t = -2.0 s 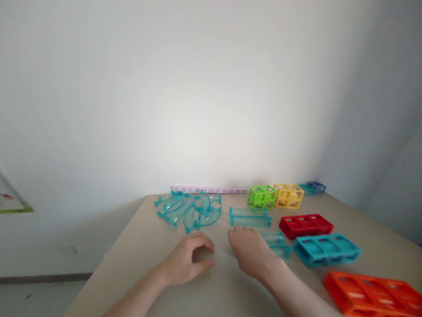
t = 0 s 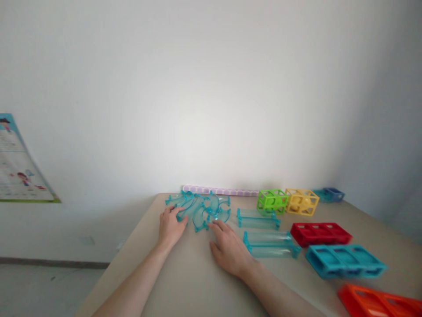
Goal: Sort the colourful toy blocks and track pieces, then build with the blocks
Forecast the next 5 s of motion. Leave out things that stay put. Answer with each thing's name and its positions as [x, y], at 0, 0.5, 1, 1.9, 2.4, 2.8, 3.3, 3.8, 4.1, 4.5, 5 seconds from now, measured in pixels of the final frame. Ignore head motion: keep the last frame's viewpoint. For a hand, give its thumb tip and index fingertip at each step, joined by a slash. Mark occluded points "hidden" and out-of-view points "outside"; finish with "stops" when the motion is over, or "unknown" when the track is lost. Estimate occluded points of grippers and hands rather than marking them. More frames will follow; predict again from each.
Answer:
large curved teal half-tube: [189, 208] [188, 210] [190, 209] [181, 205] [191, 213] [198, 221] [189, 214] [192, 223] [192, 231] [192, 235] [193, 235]
large curved teal half-tube: [199, 217] [199, 217] [199, 217] [199, 217] [200, 225] [206, 228] [212, 214] [198, 223] [196, 231] [196, 235] [197, 235]
small curved teal half-tube: [222, 217] [220, 215] [220, 211] [213, 210] stops
left hand: [183, 215]/[183, 209] [185, 214]/[183, 212] [187, 216]/[184, 212] [183, 207]/[183, 216] [192, 212]/[192, 219] [203, 222]/[200, 229] [195, 218]/[196, 217] [196, 213]/[199, 215] [191, 207]/[195, 206] [193, 208]/[194, 212] [191, 208]/[190, 213]
right hand: [215, 243]/[208, 224] [219, 234]/[211, 221] [224, 223]/[215, 218] [203, 252]/[194, 229] [206, 243]/[203, 237] [205, 243]/[206, 240] [214, 222]/[206, 221] [204, 242]/[202, 227] [204, 251]/[201, 238] [204, 254]/[201, 242] [203, 260]/[205, 243]

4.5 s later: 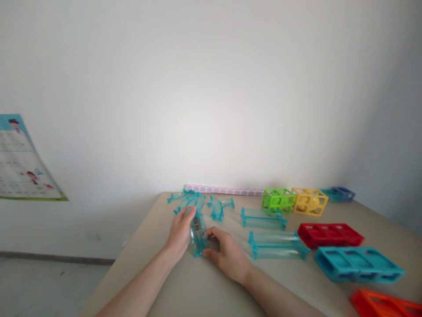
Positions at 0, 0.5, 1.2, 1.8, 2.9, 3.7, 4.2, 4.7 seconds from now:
large curved teal half-tube: [196, 234] [197, 235] [191, 233] [236, 258] [296, 291] stops
large curved teal half-tube: [200, 234] [201, 235] [193, 230] [238, 255] [298, 287] stops
small curved teal half-tube: [216, 210] [216, 210] [216, 210] [216, 210] [216, 210] [216, 210] [216, 210] [196, 237]
small curved teal half-tube: [226, 204] [226, 204] [226, 204] [226, 204] [226, 204] [226, 204] [226, 204] [204, 219]
left hand: [197, 207]/[198, 211] [195, 207]/[194, 212] [183, 204]/[184, 206] [217, 243]/[216, 240] [213, 251]/[218, 241] [209, 248]/[215, 238] [196, 229]/[198, 224] [203, 214]/[207, 220]
right hand: [208, 253]/[205, 241] [208, 259]/[209, 243] [209, 252]/[209, 237] [214, 277]/[203, 232] [255, 232]/[259, 215] [236, 257]/[234, 225] [216, 219]/[217, 209] [209, 243]/[202, 240]

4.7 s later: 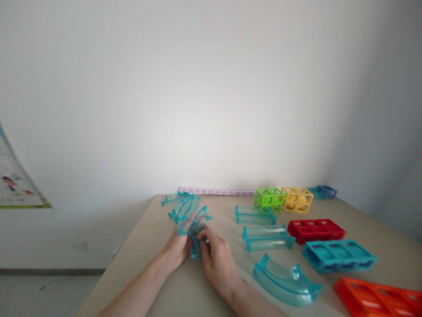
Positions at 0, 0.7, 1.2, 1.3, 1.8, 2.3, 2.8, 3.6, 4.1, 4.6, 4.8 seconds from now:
small curved teal half-tube: [192, 240] [199, 239] [200, 236] [200, 236] [200, 239] [202, 239] [204, 238] [196, 236] [192, 238] stops
small curved teal half-tube: [200, 221] [210, 225] [209, 228] [208, 228] [206, 235] [206, 237] [208, 237] [200, 235] stops
left hand: [199, 216]/[203, 222] [201, 219]/[196, 224] [205, 224]/[199, 214] [205, 224]/[198, 214] [200, 227]/[201, 218] [209, 231]/[202, 211] [209, 239]/[203, 217] [195, 220]/[189, 209] [196, 217]/[190, 208] stops
right hand: [205, 245]/[198, 242] [217, 230]/[214, 222] [215, 229]/[211, 226] [216, 229]/[211, 226] [207, 230]/[207, 218] [210, 232]/[205, 218] [209, 239]/[207, 218] [207, 230]/[196, 230] [199, 240]/[193, 243] [197, 240]/[198, 245] [197, 239]/[198, 246]

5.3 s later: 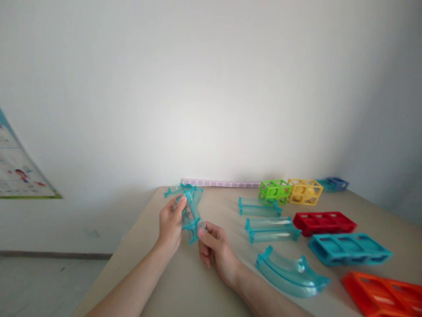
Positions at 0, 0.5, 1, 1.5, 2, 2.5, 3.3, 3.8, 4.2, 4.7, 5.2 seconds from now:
small curved teal half-tube: [189, 216] [189, 214] [190, 207] [207, 219] [210, 225] [217, 212] [213, 205] stops
small curved teal half-tube: [192, 214] [192, 212] [193, 204] [209, 216] [212, 221] [219, 209] [216, 203] stops
S-shaped teal half-tube: [197, 197] [197, 197] [197, 197] [197, 197] [197, 197] [197, 197] [197, 197] [197, 197] [197, 197] [202, 211] [202, 213]
small curved teal half-tube: [182, 199] [182, 199] [182, 199] [182, 199] [182, 199] [182, 199] [182, 199] [182, 199] [183, 197] [190, 191] [182, 192]
left hand: [186, 197]/[187, 203] [178, 197]/[183, 205] [179, 196]/[174, 188] [200, 211]/[192, 191] [199, 206]/[198, 201] [207, 220]/[209, 210] [205, 217]/[212, 207] [188, 206]/[186, 199] [184, 203]/[183, 205] [188, 202]/[187, 203] [174, 199]/[175, 201]
right hand: [202, 226]/[201, 240] [199, 228]/[202, 238] [194, 234]/[195, 237] [187, 264]/[180, 259] [189, 258]/[183, 251] [204, 239]/[203, 224] [208, 235]/[208, 213] [207, 237]/[211, 209] [207, 237]/[207, 211] [202, 226]/[203, 214] [203, 230]/[203, 221]

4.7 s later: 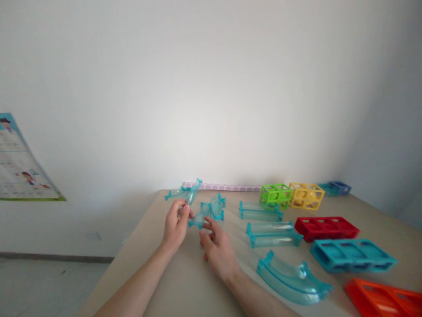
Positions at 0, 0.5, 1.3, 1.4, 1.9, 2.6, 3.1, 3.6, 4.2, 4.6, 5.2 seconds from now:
S-shaped teal half-tube: [203, 216] [203, 218] [201, 221] [200, 220] [200, 220] [203, 219] [204, 219] [206, 214] [206, 215] [204, 217] [191, 231]
S-shaped teal half-tube: [188, 200] [188, 200] [188, 200] [188, 200] [188, 200] [183, 202] [179, 205] [177, 196] [186, 217] [187, 220] [179, 232]
small curved teal half-tube: [191, 195] [183, 196] [164, 197] [160, 197] [160, 204] [160, 212] stops
left hand: [189, 206]/[188, 206] [176, 202]/[177, 205] [164, 202]/[163, 205] [163, 202]/[161, 205] [175, 216]/[176, 200] [194, 218]/[193, 213] [183, 205]/[181, 203] [181, 206]/[183, 204] [199, 208]/[198, 218] [190, 204]/[203, 211] [189, 200]/[191, 210]
right hand: [203, 230]/[204, 217] [204, 234]/[204, 225] [202, 234]/[204, 227] [202, 235]/[204, 227] [203, 236]/[207, 224] [203, 236]/[211, 224] [203, 237]/[212, 214] [201, 235]/[206, 228] [201, 237]/[207, 246] [200, 242]/[205, 250] [194, 250]/[198, 253]

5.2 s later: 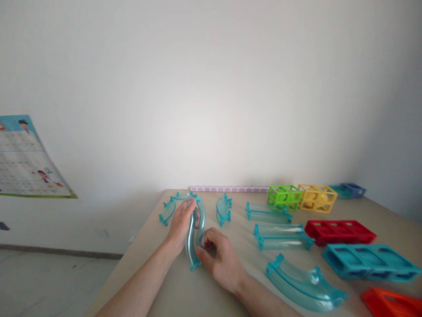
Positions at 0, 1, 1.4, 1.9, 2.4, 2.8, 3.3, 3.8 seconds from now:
S-shaped teal half-tube: [198, 231] [205, 222] [205, 217] [207, 212] [203, 211] stops
S-shaped teal half-tube: [193, 232] [202, 223] [203, 217] [206, 210] [201, 207] stops
small curved teal half-tube: [168, 212] [168, 212] [168, 212] [168, 212] [168, 212] [168, 208] [163, 205] [220, 211]
small curved teal half-tube: [181, 196] [181, 196] [181, 196] [181, 196] [181, 196] [182, 203] [172, 204] [224, 206]
left hand: [196, 200]/[198, 210] [197, 201]/[202, 207] [205, 213]/[201, 201] [205, 219]/[204, 212] [181, 208]/[185, 195] [184, 210]/[182, 197] [171, 211]/[176, 201] [211, 226]/[225, 216]
right hand: [201, 250]/[205, 254] [201, 241]/[208, 241] [211, 242]/[206, 221] [214, 243]/[206, 224] [213, 245]/[203, 232] [213, 246]/[201, 237] [210, 245]/[200, 242] [215, 228]/[211, 223]

